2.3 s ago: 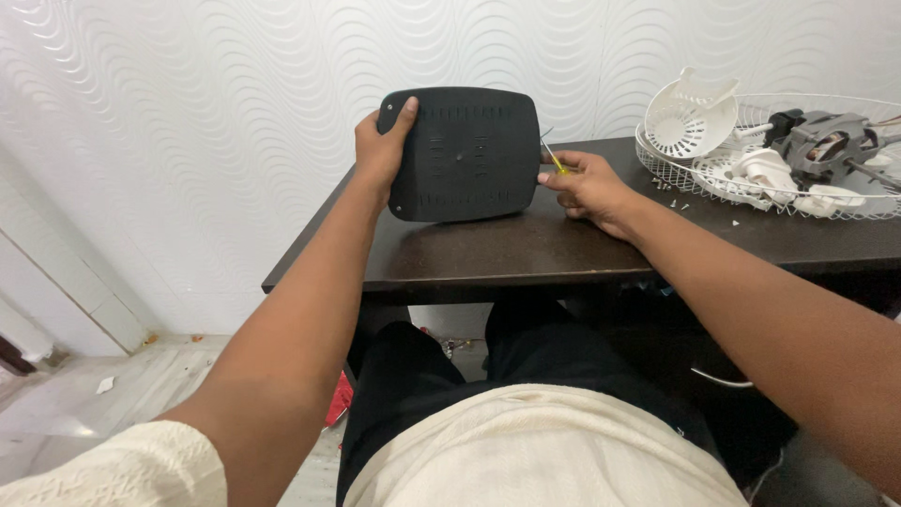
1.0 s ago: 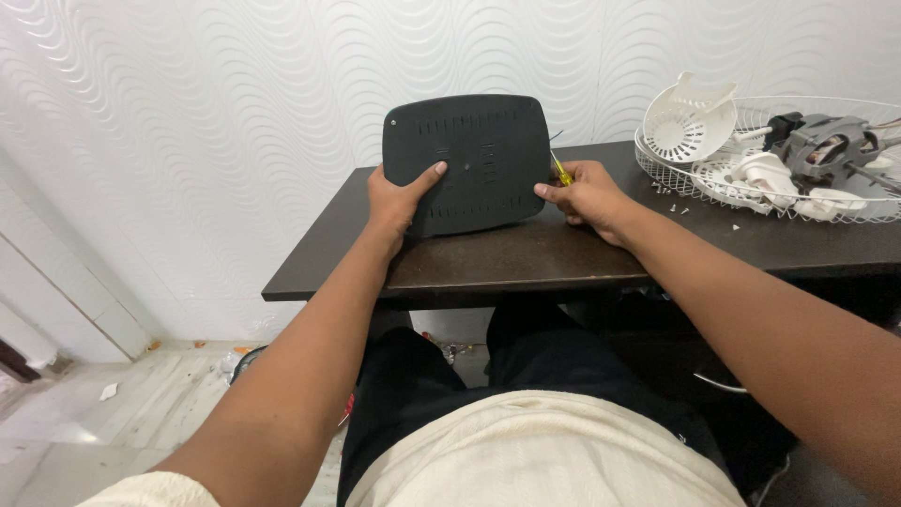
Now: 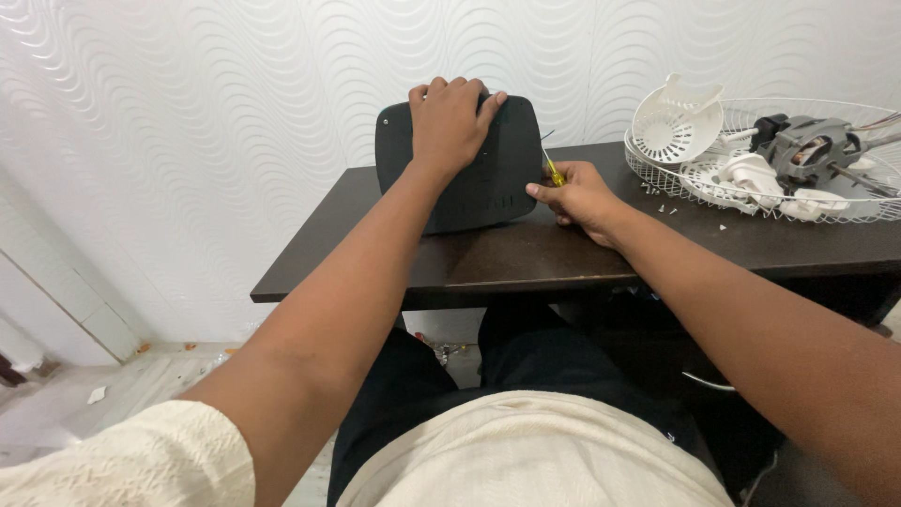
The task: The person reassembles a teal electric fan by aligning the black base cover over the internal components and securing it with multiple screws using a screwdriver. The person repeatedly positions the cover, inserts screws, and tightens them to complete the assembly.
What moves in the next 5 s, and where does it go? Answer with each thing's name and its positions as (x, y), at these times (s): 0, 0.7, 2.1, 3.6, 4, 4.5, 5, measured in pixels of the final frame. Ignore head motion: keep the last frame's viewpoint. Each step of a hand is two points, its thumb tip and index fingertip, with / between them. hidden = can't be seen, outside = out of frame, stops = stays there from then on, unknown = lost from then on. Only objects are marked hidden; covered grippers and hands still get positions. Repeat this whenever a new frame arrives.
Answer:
yellow-handled screwdriver: (555, 173) (632, 145) (598, 124) (538, 101) (550, 106) (548, 105) (543, 108)
small silver screw: hidden hidden (567, 137) (514, 110) stops
left hand: (501, 98)/(477, 107) (504, 97)/(482, 107) (507, 114)/(475, 105) stops
right hand: (528, 188)/(530, 187) (619, 159)/(619, 165) (572, 145)/(576, 137) (521, 108)/(538, 90) (553, 118)/(551, 101) (544, 112)/(541, 99) (539, 117)/(546, 101)

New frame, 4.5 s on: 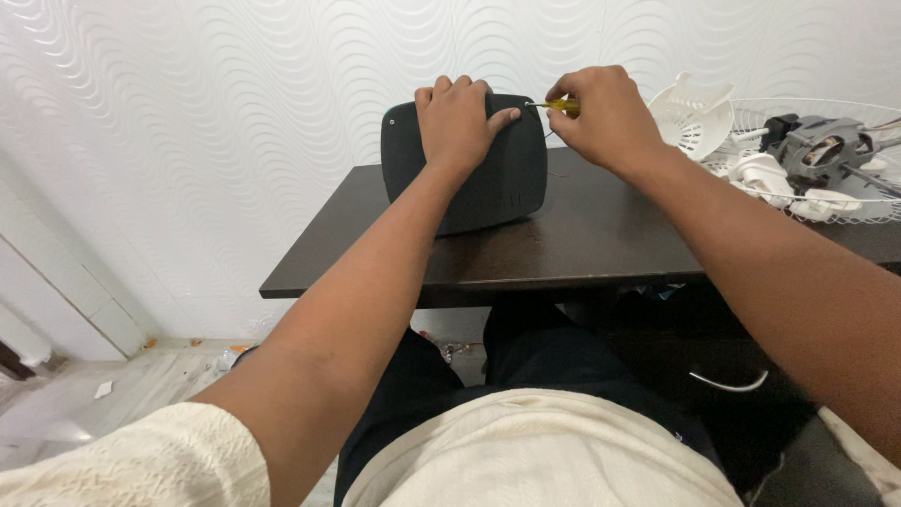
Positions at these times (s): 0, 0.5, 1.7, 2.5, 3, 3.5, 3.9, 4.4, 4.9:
yellow-handled screwdriver: (559, 104) (553, 107) (555, 96) stops
right hand: (554, 112)/(552, 99) (549, 117)/(556, 100) (545, 96)/(566, 98) (556, 102)/(559, 83) (541, 99)/(566, 91) (536, 96)/(559, 90) (543, 101)/(551, 80) (533, 93)/(559, 88) (541, 107)/(552, 96)

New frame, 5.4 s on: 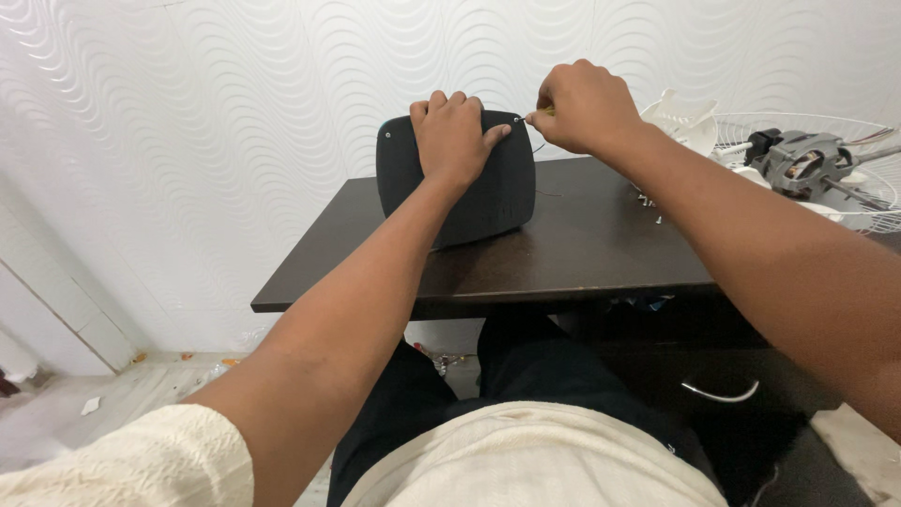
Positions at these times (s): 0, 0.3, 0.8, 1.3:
yellow-handled screwdriver: (543, 111) (545, 111) (618, 138) (666, 215)
left hand: (509, 130)/(474, 126) (510, 130)/(474, 128) (507, 146)/(492, 104) (520, 236)/(525, 169)
right hand: (534, 119)/(549, 114) (532, 117)/(550, 115) (609, 150)/(621, 146) (655, 230)/(679, 209)

